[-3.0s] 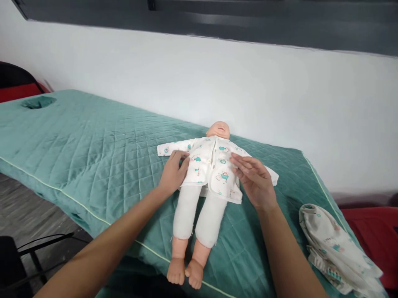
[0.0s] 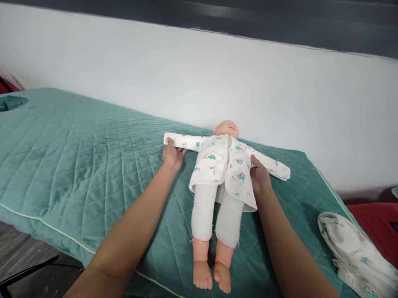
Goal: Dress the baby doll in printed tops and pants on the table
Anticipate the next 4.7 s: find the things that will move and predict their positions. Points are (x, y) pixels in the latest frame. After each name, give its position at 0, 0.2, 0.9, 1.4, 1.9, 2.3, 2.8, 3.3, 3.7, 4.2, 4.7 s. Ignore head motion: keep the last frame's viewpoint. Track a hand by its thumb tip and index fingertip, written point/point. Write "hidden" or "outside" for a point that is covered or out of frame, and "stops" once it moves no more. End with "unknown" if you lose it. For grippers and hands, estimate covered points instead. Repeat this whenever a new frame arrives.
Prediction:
baby doll: (221, 184) (221, 183) (224, 188) (226, 190) stops
left hand: (169, 137)/(175, 135) (167, 137)/(174, 136) (164, 134)/(169, 137) (165, 138)/(163, 136) (166, 143)/(165, 140) (191, 162)/(195, 155) (213, 182)/(214, 179) (215, 194)/(215, 193) (213, 192)/(215, 182) (212, 191)/(214, 180) (210, 190)/(214, 178)
right hand: (249, 155)/(241, 151) (251, 155)/(243, 150) (257, 158)/(252, 150) (278, 165)/(277, 158) (290, 173)/(301, 168) (231, 186)/(231, 170) (229, 190)/(227, 179) (234, 193)/(225, 184) (231, 197)/(225, 195) (235, 193)/(233, 192) (251, 186)/(251, 189)

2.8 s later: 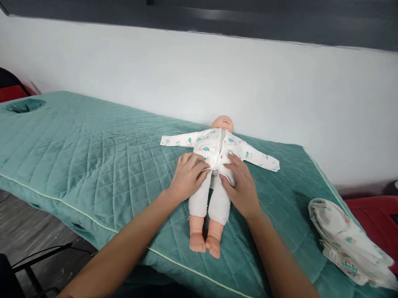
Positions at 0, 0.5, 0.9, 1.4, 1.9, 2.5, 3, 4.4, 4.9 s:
baby doll: (213, 170) (213, 170) (213, 170) (213, 170) (213, 170) (213, 170) (213, 170) (222, 158) (226, 152)
printed baby top: (216, 149) (218, 150) (219, 151) (218, 151) (217, 151) (239, 154) (240, 155) (243, 145) (244, 147)
left hand: (208, 170)/(209, 167) (209, 179)/(209, 178) (207, 177)/(209, 168) (207, 177)/(208, 168) (206, 177)/(209, 166) (183, 158)/(183, 162) (179, 164)/(177, 159) (204, 141)/(212, 146) (198, 136)/(207, 139)
right hand: (222, 176)/(220, 166) (226, 178)/(218, 169) (224, 182)/(218, 179) (228, 179)/(225, 177) (242, 171)/(243, 175) (250, 178)/(250, 184) (234, 182)/(242, 169) unknown

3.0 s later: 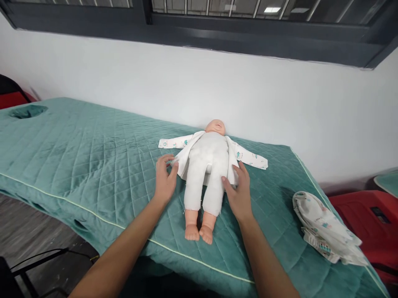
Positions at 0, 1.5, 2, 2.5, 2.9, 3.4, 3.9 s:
baby doll: (208, 166) (213, 155) (216, 150) stops
printed baby top: (230, 153) (234, 146) (235, 147) (236, 150) (237, 151) stops
left hand: (176, 163)/(175, 159) (199, 142)/(206, 147) (194, 138)/(202, 141) (169, 134)/(175, 131) (167, 136)/(168, 131) (170, 143)/(167, 137) (189, 165)/(187, 162)

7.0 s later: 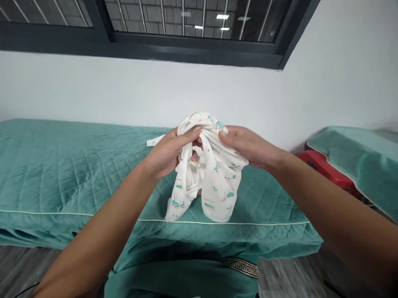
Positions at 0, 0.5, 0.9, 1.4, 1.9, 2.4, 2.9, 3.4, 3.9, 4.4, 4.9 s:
printed baby pants: (207, 164) (213, 175) (204, 181) (216, 231) (190, 206) (192, 202) (191, 184) (192, 171) (190, 173) (193, 175) (188, 176)
left hand: (207, 128)/(201, 142) (216, 164)/(218, 160) (211, 163)/(212, 167) (220, 225)/(222, 216) (196, 177)/(192, 183) (204, 178)/(202, 182) (205, 163)/(204, 163) (202, 150)/(199, 150) (194, 153)/(192, 151) (191, 153)/(190, 156) (189, 153)/(185, 154)
right hand: (215, 140)/(213, 146) (220, 129)/(211, 139) (212, 167)/(208, 166) (227, 212)/(223, 207) (200, 187)/(200, 189) (207, 183)/(202, 177) (210, 169)/(208, 164) (210, 158)/(209, 158) (205, 160)/(204, 150) (198, 140)/(198, 147) (187, 157)/(190, 158)

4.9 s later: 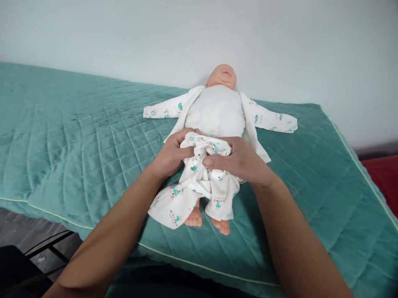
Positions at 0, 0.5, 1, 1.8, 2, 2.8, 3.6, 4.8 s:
printed baby pants: (199, 178) (195, 178) (201, 174) (203, 174) (203, 173) (200, 180) (198, 201) (204, 219)
left hand: (205, 148)/(198, 146) (203, 144)/(200, 142) (200, 142)/(189, 142) (203, 149)/(203, 144) (197, 141)/(197, 137) (194, 140)/(196, 143) (194, 177)/(197, 168) (181, 217)/(178, 216)
right hand: (200, 160)/(206, 159) (188, 157)/(200, 153) (208, 144)/(212, 148) (217, 142)/(216, 138) (215, 141)/(212, 139) (204, 161)/(206, 155) (206, 167)/(204, 163) (204, 180)/(202, 183)

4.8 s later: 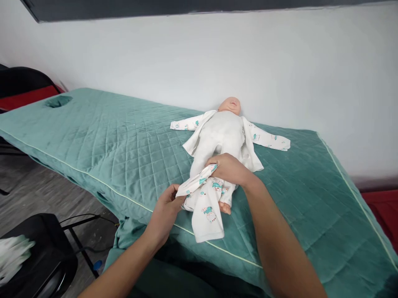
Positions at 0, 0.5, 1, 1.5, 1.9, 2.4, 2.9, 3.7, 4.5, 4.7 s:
printed baby pants: (206, 199) (201, 189) (196, 186) (199, 191) (200, 186) (200, 192) (201, 190) (199, 182) (201, 173) (199, 178)
left hand: (190, 191)/(187, 195) (191, 173)/(188, 174) (189, 166)/(186, 165) (190, 185)/(190, 183) (185, 169)/(182, 173) (192, 196)/(190, 181) (189, 189)/(192, 176) (186, 160)/(186, 163) (188, 151)/(183, 155) (191, 168)/(186, 177)
right hand: (209, 173)/(207, 175) (207, 168)/(210, 171) (205, 168)/(208, 169) (207, 177)/(204, 170) (211, 173)/(210, 168) (208, 173)/(209, 168) (212, 175)/(206, 168) (211, 168)/(214, 168) (206, 162)/(210, 157) (202, 175)/(205, 167)

